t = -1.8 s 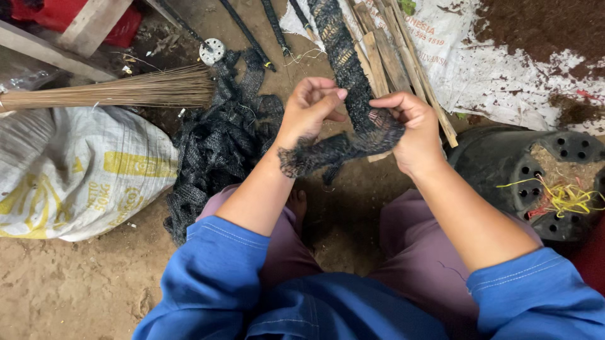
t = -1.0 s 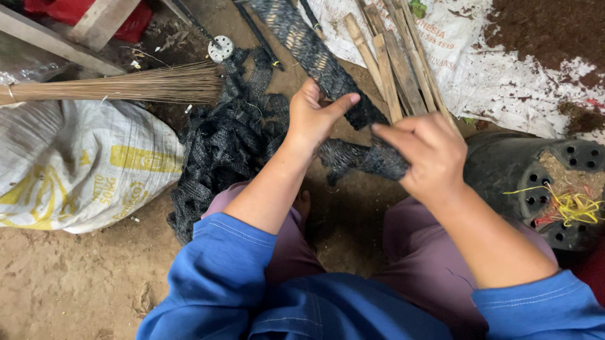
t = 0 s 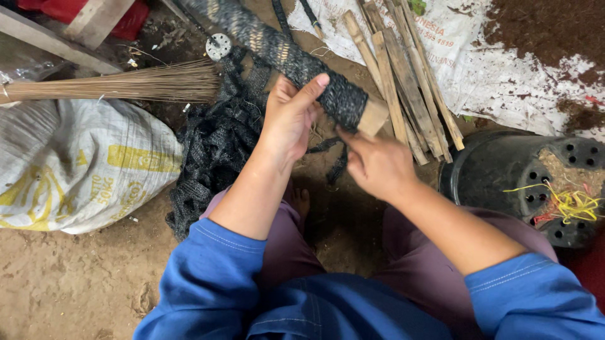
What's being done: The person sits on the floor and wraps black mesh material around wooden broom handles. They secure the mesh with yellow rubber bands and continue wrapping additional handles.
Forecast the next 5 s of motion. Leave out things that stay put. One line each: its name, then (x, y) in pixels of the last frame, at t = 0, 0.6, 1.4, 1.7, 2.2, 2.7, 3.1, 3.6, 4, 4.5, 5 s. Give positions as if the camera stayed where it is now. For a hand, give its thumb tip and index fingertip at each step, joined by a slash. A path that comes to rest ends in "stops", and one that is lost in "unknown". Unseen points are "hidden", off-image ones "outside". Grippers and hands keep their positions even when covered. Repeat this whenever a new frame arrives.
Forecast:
wooden stick wrapped in black mesh: (279, 49) (314, 61) (318, 59) (316, 60) (296, 54) (269, 56) (259, 64) (274, 70) (279, 62) (314, 67) (305, 63)
left hand: (321, 82)/(310, 75) (347, 104)/(339, 85) (355, 100)/(343, 80) (354, 106)/(343, 86) (342, 91)/(330, 86) (329, 84)/(319, 84) (324, 88)/(314, 91) (327, 89)/(320, 89) (330, 90)/(323, 87) (341, 98)/(333, 89) (328, 96)/(323, 78)
right hand: (352, 153)/(340, 130) (380, 134)/(370, 124) (410, 109)/(367, 109) (401, 104)/(393, 95) (361, 144)/(361, 135) (346, 147)/(359, 144) (347, 135)/(357, 130) (354, 125)/(368, 118) (348, 131)/(377, 105) (359, 124)/(378, 119) (391, 132)/(395, 125)

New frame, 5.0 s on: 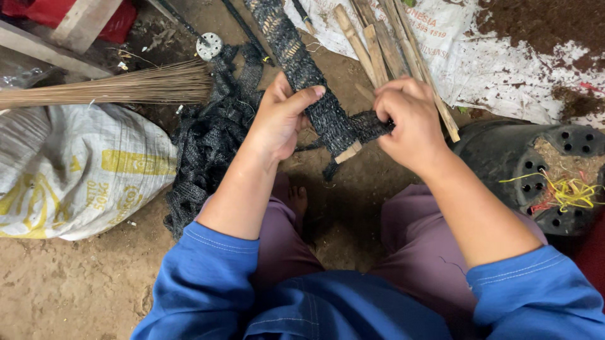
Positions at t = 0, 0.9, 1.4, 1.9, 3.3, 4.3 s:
wooden stick wrapped in black mesh: (295, 59) (285, 56) (230, 54) (229, 61) (329, 91) (362, 137)
left hand: (319, 91)/(314, 73) (319, 77)/(306, 66) (302, 73)/(290, 75) (306, 79)/(297, 84) (335, 91)/(342, 95) (370, 109)/(371, 81)
right hand: (385, 125)/(388, 119) (364, 142)/(375, 135) (347, 133)/(343, 125) (345, 127)/(385, 105) (362, 140)/(354, 109) (381, 106)/(405, 105)

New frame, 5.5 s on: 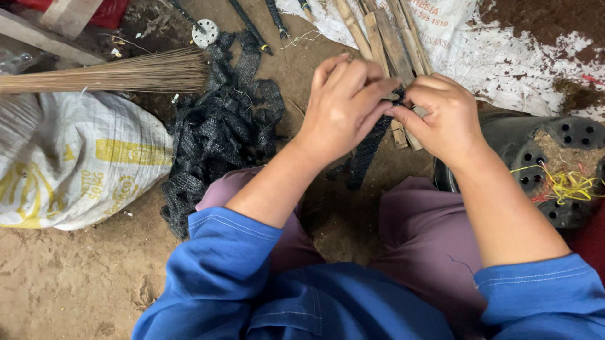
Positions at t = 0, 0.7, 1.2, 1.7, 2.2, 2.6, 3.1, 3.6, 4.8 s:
wooden stick wrapped in black mesh: (369, 142) (372, 146) (389, 142) (395, 140) (396, 141) (397, 144) stops
left hand: (388, 108)/(395, 83) (396, 106)/(399, 97) (412, 115)/(421, 100) (414, 106)/(420, 96) (413, 105)/(416, 102) (409, 109)/(410, 104) (418, 114)/(411, 111) (413, 114)/(406, 116) (420, 119)/(430, 104)
right hand: (390, 114)/(411, 104) (391, 114)/(402, 99) (412, 113)/(423, 102) (429, 107)/(447, 101) (425, 110)/(429, 101) (430, 106)/(439, 98) (436, 107)/(447, 106) (431, 113)/(434, 108) (419, 121)/(428, 114)

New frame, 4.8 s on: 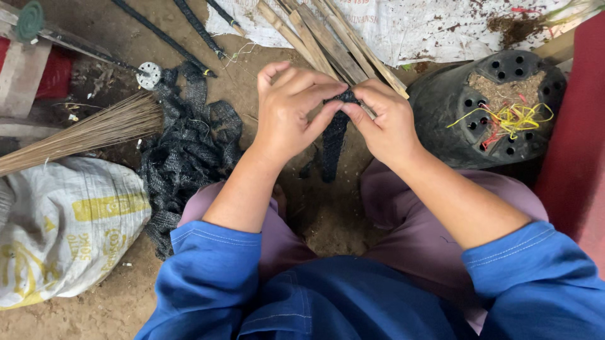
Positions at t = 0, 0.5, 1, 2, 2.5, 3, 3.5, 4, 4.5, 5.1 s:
wooden stick wrapped in black mesh: (334, 134) (334, 132) (338, 143) (333, 136) (333, 137) (335, 137) (341, 137) (337, 151) (336, 145) (336, 144)
yellow tie band: (488, 113) (488, 113) (488, 113) (488, 113) (472, 124) (549, 71) (376, 93) (329, 132) (322, 129) (342, 136)
left hand: (341, 104)/(343, 88) (337, 114)/(352, 83) (334, 141)/(343, 110) (326, 127)/(339, 96) (327, 129)/(341, 97) (335, 128)/(346, 97) (345, 132)/(364, 105) (346, 142)/(371, 120) (345, 133)/(363, 120) (342, 129)/(362, 113)
right hand: (344, 106)/(351, 97) (341, 104)/(333, 94) (336, 111)/(325, 102) (400, 102)/(394, 94) (482, 121)/(483, 117) (540, 56)/(545, 53) (359, 86)/(360, 85) (342, 122)/(335, 116) (356, 135)/(340, 122) (357, 132)/(343, 120)

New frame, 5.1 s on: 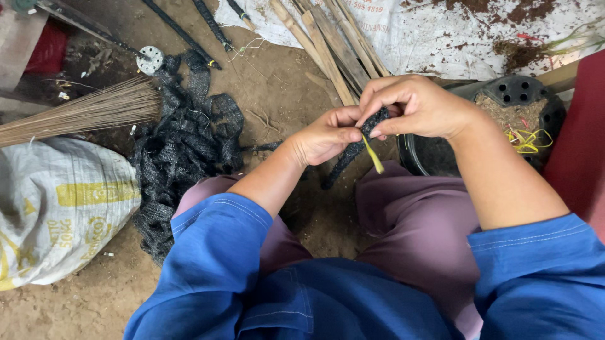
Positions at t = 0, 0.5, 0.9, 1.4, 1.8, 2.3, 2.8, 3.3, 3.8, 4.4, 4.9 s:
wooden stick wrapped in black mesh: (353, 148) (339, 137) (338, 133) (336, 131) (337, 136) (341, 149) (346, 152) (347, 164) (345, 150) (338, 135) (338, 135)
yellow tie band: (366, 142) (365, 111) (360, 107) (360, 99) (369, 104) (380, 129) (363, 141) (360, 141) (369, 129) (357, 108) (352, 107)
left hand: (361, 134)/(379, 120) (339, 117)/(357, 97) (343, 111)/(355, 91) (343, 106)/(349, 83) (342, 114)/(354, 89) (345, 140)/(369, 120) (358, 142)/(375, 112) (367, 153)/(378, 120) (357, 138)/(369, 121) (346, 112)/(351, 88) (346, 109)/(348, 84)
right hand: (376, 138)/(363, 125) (373, 106)/(375, 90) (376, 118)/(383, 120) (387, 130)/(390, 132) (412, 126)/(412, 125) (431, 130)/(427, 132) (378, 156)/(378, 150) (344, 131)/(345, 129) (377, 106)/(376, 104) (375, 118)/(374, 119) (362, 118)/(369, 129)

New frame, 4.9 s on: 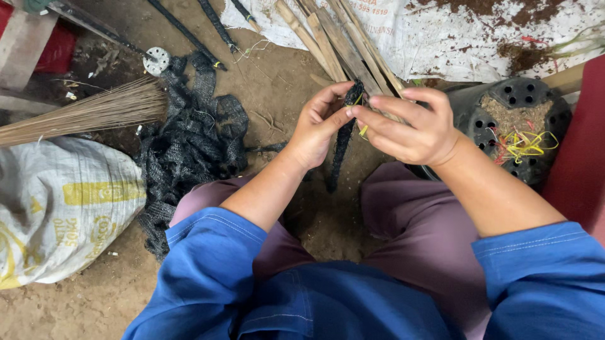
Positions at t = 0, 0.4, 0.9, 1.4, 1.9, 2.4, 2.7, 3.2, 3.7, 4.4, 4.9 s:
wooden stick wrapped in black mesh: (343, 137) (344, 138) (343, 138) (342, 138) (346, 139) (347, 145) (344, 152) (347, 141) stops
left hand: (352, 111)/(354, 86) (353, 115)/(355, 90) (350, 113)/(354, 90) (348, 114)/(351, 89) (354, 114)/(365, 93) (358, 118)/(350, 114) (351, 118)/(346, 118) (341, 114)/(336, 110) (345, 119)/(344, 119) (340, 111)/(339, 117) (341, 106)/(338, 120)
right hand: (368, 121)/(375, 132) (364, 121)/(369, 115) (359, 114)/(366, 112) (358, 109)/(362, 103) (368, 112)/(366, 109) (366, 106)/(366, 105) (364, 113)/(364, 106) (369, 108)/(373, 95) (368, 100)/(368, 96) (366, 104)/(372, 100) (362, 95)/(368, 94)

